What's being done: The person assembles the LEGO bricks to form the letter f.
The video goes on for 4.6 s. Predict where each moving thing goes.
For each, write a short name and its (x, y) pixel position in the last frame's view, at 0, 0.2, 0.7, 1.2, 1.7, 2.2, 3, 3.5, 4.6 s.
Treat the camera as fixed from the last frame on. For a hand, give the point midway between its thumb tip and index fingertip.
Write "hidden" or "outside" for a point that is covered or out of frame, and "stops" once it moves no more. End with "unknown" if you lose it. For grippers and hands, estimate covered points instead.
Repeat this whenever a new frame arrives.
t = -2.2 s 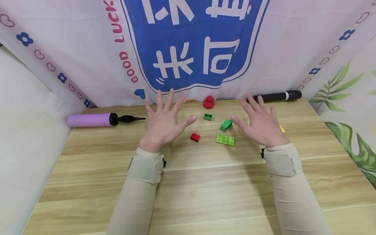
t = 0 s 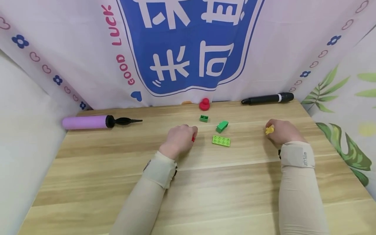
small red LEGO brick: (193, 139) (193, 137) (193, 139) (197, 143) (197, 146) (198, 146) (197, 146) (195, 143) (197, 146)
small yellow LEGO brick: (270, 130) (266, 129) (231, 124) (200, 136) (198, 139) (198, 139) (198, 140) (195, 138) (197, 142)
lime green flat LEGO plate: (221, 141) (221, 141) (221, 141) (221, 141) (221, 141) (221, 141) (221, 141) (221, 141) (203, 134)
left hand: (186, 140) (187, 140) (189, 139) (192, 144) (192, 147) (190, 146) (190, 146) (189, 144) (191, 136)
right hand: (262, 131) (258, 130) (224, 126) (195, 136) (192, 140) (191, 140) (192, 142) (203, 133) (200, 135)

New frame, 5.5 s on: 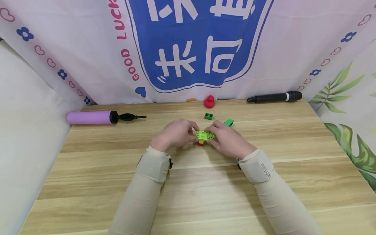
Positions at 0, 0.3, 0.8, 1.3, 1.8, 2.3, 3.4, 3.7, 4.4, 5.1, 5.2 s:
small green LEGO brick: (209, 116) (209, 116) (209, 116) (209, 116) (209, 116) (209, 116) (208, 124) (205, 124) (202, 127) (201, 131) (201, 132)
right hand: (200, 136) (200, 136) (200, 137) (200, 137) (199, 136) (204, 127) (199, 125) (197, 125) (195, 128) (194, 133) (193, 134)

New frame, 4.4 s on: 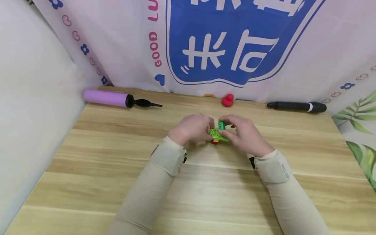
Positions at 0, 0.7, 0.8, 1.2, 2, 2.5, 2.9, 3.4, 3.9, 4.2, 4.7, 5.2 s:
small green LEGO brick: (222, 125) (220, 130) (219, 130) (219, 132) stops
green curved slope LEGO brick: (249, 124) (249, 124) (249, 124) (249, 124) (249, 124) (249, 124) (249, 124) (245, 127) (244, 130) (238, 127) (225, 126) (228, 126)
right hand: (214, 126) (212, 131) (211, 131) (212, 133) (213, 134) (213, 134) (213, 134) (232, 125) (234, 130) (227, 127) (221, 129) (223, 129)

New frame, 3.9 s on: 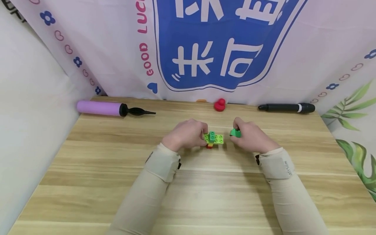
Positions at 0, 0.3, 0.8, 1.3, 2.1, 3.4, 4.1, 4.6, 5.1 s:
small yellow LEGO brick: (210, 144) (210, 145) (210, 145) (211, 145) (211, 146) (211, 145) (212, 145) (214, 141) (215, 137)
small green LEGO brick: (212, 136) (213, 137) (213, 137) (212, 137) (212, 139) (213, 140) (215, 139) (213, 132) (216, 129)
green curved slope LEGO brick: (236, 133) (229, 130) (217, 130) (219, 130) (217, 133) (217, 134) (219, 134) (217, 126) (221, 123)
left hand: (201, 140) (201, 140) (200, 141) (201, 141) (201, 141) (202, 141) (202, 140) (203, 137) (207, 132)
right hand: (227, 134) (219, 130) (213, 132) (215, 133) (210, 135) (209, 136) (212, 137) (210, 129) (213, 127)

